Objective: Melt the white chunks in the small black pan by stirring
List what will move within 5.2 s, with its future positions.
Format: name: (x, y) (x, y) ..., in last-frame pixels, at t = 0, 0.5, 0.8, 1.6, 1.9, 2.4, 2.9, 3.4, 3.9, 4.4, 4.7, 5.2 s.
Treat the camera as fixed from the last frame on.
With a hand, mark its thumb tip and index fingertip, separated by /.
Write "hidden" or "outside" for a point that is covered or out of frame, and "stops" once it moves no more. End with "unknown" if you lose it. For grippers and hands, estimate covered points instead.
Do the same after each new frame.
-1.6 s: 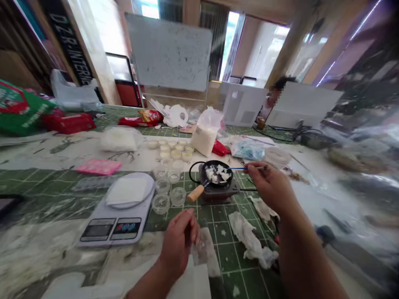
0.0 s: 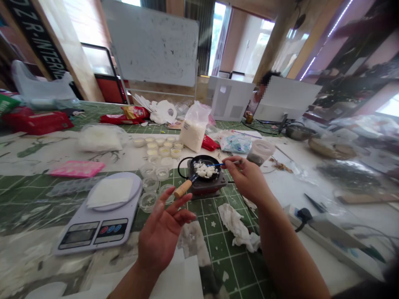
thin blue metal stirring spoon: (223, 164) (223, 160) (215, 168) (226, 162) (223, 166) (221, 164) (221, 164) (224, 162) (224, 165) (222, 168) stops

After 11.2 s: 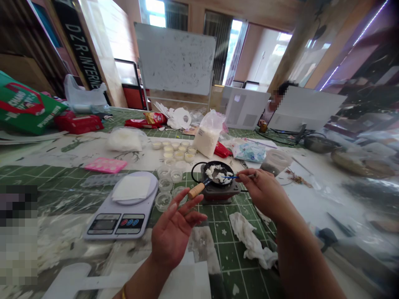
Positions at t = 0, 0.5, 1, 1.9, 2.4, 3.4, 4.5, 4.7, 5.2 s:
thin blue metal stirring spoon: (237, 177) (234, 173) (231, 176) (229, 174) (231, 178) (229, 169) (235, 175) (237, 170) (237, 170)

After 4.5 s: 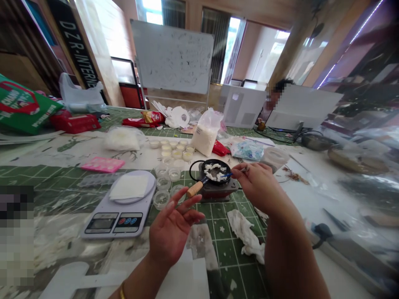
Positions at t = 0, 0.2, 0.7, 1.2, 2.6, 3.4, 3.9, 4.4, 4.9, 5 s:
thin blue metal stirring spoon: (233, 173) (235, 168) (235, 168) (234, 170) (231, 170) (235, 165) (223, 164) (234, 169) stops
right hand: (235, 169)/(232, 176) (238, 165)/(235, 170) (239, 165)/(234, 169) (237, 165)/(234, 171) (235, 166)/(231, 173) (237, 161)/(234, 164) (227, 163)/(223, 166) (237, 163)/(233, 167) stops

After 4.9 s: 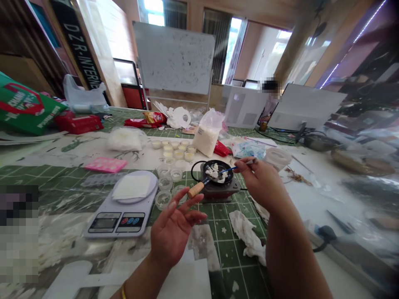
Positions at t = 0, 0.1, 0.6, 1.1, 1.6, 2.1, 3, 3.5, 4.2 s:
thin blue metal stirring spoon: (236, 167) (235, 167) (234, 166) (235, 168) (236, 168) (238, 169) (230, 166) (226, 166) (234, 170)
right hand: (238, 163)/(233, 168) (237, 163)/(233, 168) (235, 163)/(232, 167) (240, 164)/(235, 169) (239, 164)/(235, 170) (241, 164)/(237, 169) (233, 163)/(229, 167) (229, 165)/(225, 169) (239, 165)/(235, 174)

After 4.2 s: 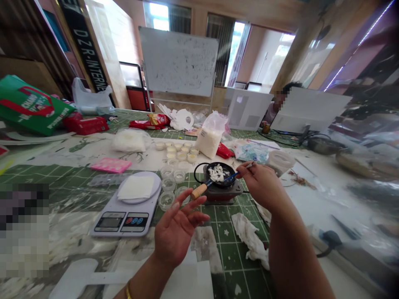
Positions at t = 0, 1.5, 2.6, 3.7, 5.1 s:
right hand: (243, 168)/(239, 176) (242, 167)/(238, 174) (250, 164)/(246, 167) (244, 167)/(240, 175) (244, 166)/(239, 172)

